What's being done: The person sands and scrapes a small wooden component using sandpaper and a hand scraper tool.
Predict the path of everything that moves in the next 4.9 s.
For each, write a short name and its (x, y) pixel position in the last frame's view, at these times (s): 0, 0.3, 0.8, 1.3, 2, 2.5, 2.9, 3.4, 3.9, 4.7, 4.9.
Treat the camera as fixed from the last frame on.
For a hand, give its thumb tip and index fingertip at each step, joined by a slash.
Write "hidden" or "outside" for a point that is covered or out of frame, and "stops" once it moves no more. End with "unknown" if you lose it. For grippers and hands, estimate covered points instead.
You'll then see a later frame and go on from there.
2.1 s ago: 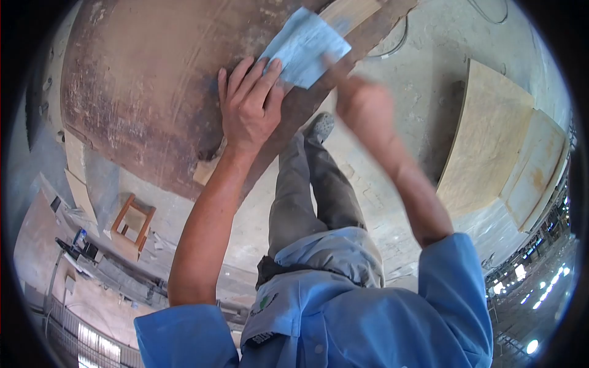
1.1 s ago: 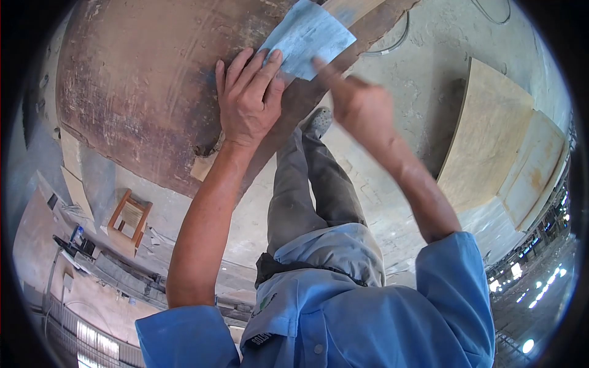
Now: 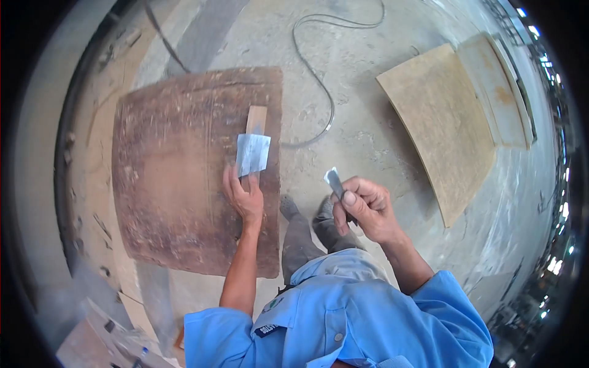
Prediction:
light blue sandpaper sheet: (252, 154) (241, 111) stops
thin metal scraper blade: (338, 189) (407, 263) (504, 301) (514, 311) (506, 303) (505, 290) (506, 274) (501, 258) (499, 261) (500, 261) (500, 249)
left hand: (252, 175)/(236, 164) (382, 264)/(345, 196) (501, 308)/(525, 291) (514, 310)/(531, 302) (508, 309)/(516, 300) (506, 292)/(515, 286) (508, 282)/(516, 277) (506, 264)/(515, 260) (507, 263)/(513, 248) (507, 257)/(514, 237) (506, 248)/(522, 238)
right hand: (345, 194)/(335, 200) (422, 259)/(403, 280) (509, 296)/(494, 308) (517, 305)/(504, 313) (503, 302)/(496, 298) (501, 291)/(497, 290) (496, 280)/(493, 270) (489, 264)/(488, 255) (491, 270)/(485, 263) (501, 264)/(489, 268) (498, 258)/(494, 250)

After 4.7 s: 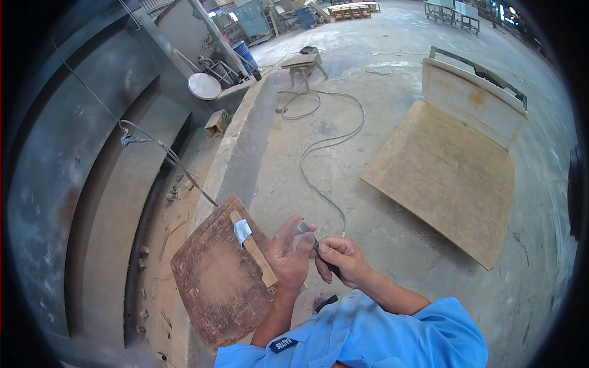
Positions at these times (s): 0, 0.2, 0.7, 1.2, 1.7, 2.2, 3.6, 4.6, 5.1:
light blue sandpaper sheet: (242, 231) (242, 231) (242, 231) (242, 231) (242, 231) (242, 231) (242, 231) (242, 231) (255, 246)
thin metal scraper blade: (316, 245) (316, 235) (316, 234) (307, 237) (296, 240) (300, 249) (230, 274) (266, 239) (270, 236)
left hand: (310, 236)/(296, 215) (311, 230)/(294, 209) (309, 230)/(296, 213) (298, 238)/(288, 225) (279, 235)/(280, 227) (288, 244)/(287, 237) (217, 270)/(225, 272) (253, 255)/(242, 256) (263, 257)/(254, 252)
right hand: (322, 247)/(311, 256) (322, 245)/(315, 240) (320, 244)/(316, 235) (310, 249)/(309, 237) (307, 254)/(303, 247) (301, 260)/(300, 254) (236, 278)/(241, 279) (268, 240)/(265, 238) (274, 236)/(269, 235)

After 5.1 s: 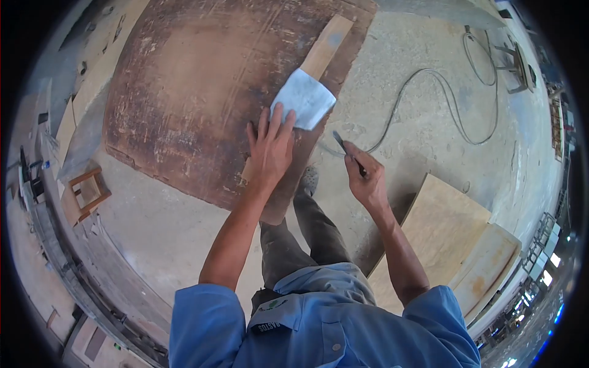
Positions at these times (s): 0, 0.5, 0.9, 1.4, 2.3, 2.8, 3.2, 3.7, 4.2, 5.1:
light blue sandpaper sheet: (304, 99) (294, 132) (293, 133) (291, 135) (291, 138) stops
thin metal scraper blade: (345, 148) (287, 139) (287, 141) (290, 142) (294, 141) (300, 124) (287, 146) (298, 137) (301, 120) (298, 129)
left hand: (291, 136)/(291, 113) (276, 166)/(283, 144) (277, 165)/(282, 147) (277, 167)/(282, 148) stops
right hand: (349, 159)/(346, 143) (302, 156)/(292, 139) (306, 152)/(292, 137) (313, 151)/(298, 138) (314, 144)/(301, 130) (311, 148)/(297, 135) stops

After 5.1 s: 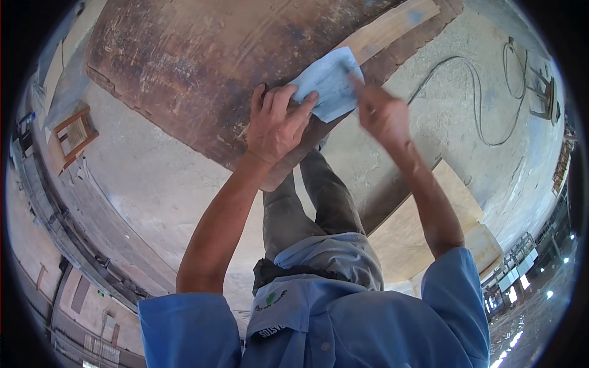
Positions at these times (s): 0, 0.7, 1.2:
right hand: (357, 102)/(341, 82) (358, 103)/(348, 78) (362, 102)/(346, 70)

